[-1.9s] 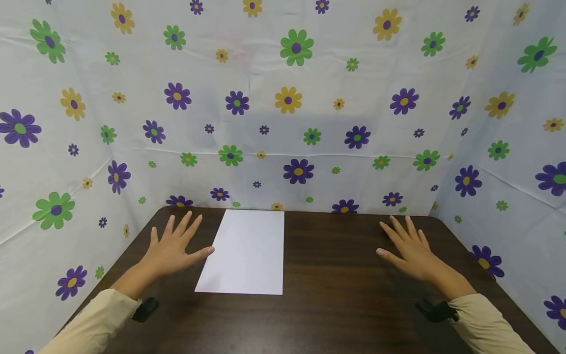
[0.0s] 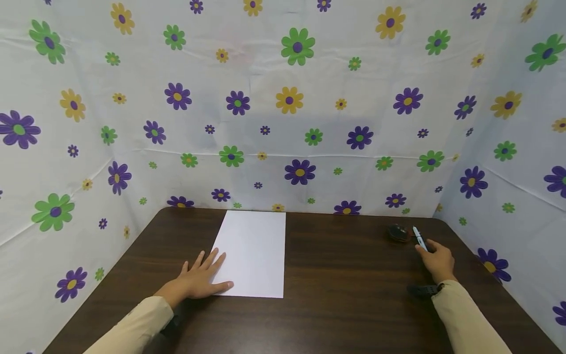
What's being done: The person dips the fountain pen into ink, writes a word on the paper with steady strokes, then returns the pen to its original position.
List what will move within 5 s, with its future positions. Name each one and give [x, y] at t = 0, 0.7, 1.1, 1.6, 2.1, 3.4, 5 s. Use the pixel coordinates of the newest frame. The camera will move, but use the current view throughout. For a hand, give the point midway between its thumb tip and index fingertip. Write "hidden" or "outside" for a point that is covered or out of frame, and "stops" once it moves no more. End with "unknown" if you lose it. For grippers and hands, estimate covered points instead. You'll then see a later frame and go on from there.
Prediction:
right hand: [428, 245] [427, 245] [427, 245] [428, 247] [433, 242] [419, 230] [412, 234]

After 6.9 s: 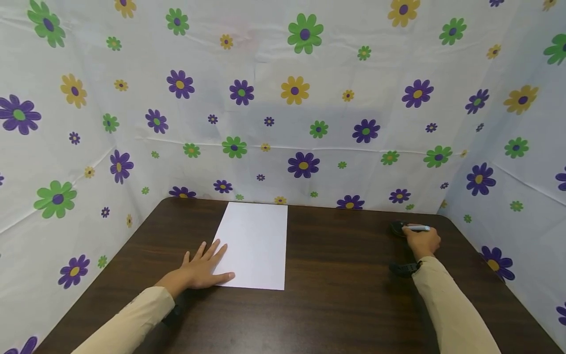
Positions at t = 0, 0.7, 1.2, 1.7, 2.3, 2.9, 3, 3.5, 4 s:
light blue fountain pen: [417, 228] [416, 228] [414, 224] [367, 208] [305, 214] [270, 224] [267, 225] [259, 224] [257, 226]
right hand: [418, 232] [416, 232] [405, 220] [354, 208] [291, 216] [259, 229] [257, 230] [249, 229] [247, 232]

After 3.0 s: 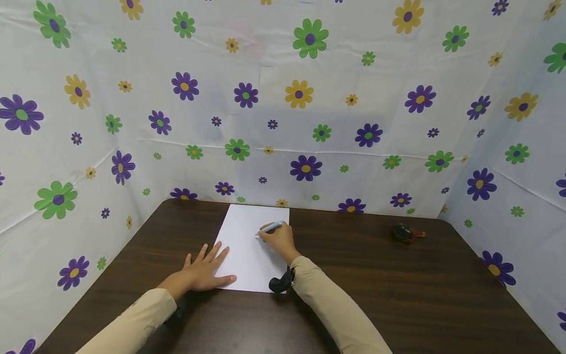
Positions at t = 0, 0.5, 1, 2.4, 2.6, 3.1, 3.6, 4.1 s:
light blue fountain pen: [270, 228] [262, 227] [260, 228] [268, 228] [271, 228] [279, 229] [282, 228] [275, 224]
right hand: [259, 233] [251, 232] [249, 234] [262, 235] [265, 235] [274, 237] [276, 236] [265, 229]

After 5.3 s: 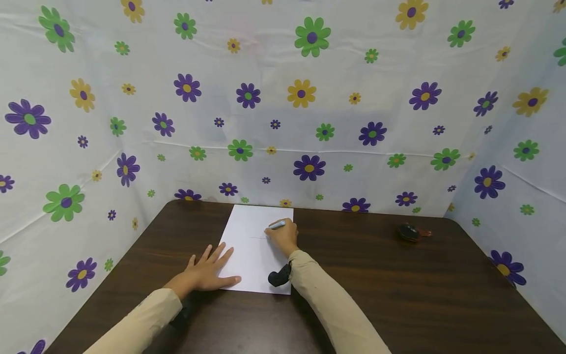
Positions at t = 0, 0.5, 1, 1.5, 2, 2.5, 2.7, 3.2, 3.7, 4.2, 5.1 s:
light blue fountain pen: [275, 226] [273, 230] [270, 236] [265, 241] [257, 246] [258, 246] [264, 240] [273, 234] [271, 234] [276, 237] [280, 242]
right hand: [266, 231] [265, 236] [262, 242] [255, 248] [247, 254] [248, 253] [255, 246] [264, 241] [264, 242] [272, 245] [278, 252]

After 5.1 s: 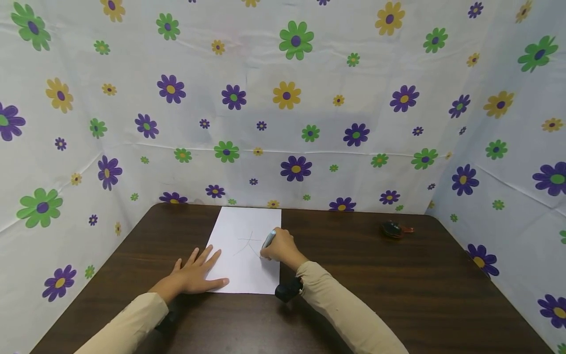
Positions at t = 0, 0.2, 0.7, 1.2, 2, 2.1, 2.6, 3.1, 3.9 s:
light blue fountain pen: [268, 242] [268, 241] [269, 234] [290, 228] [345, 228] [349, 227] [367, 230] [393, 234] [418, 235]
right hand: [266, 252] [265, 252] [258, 242] [278, 230] [339, 224] [345, 223] [370, 221] [397, 228] [425, 241]

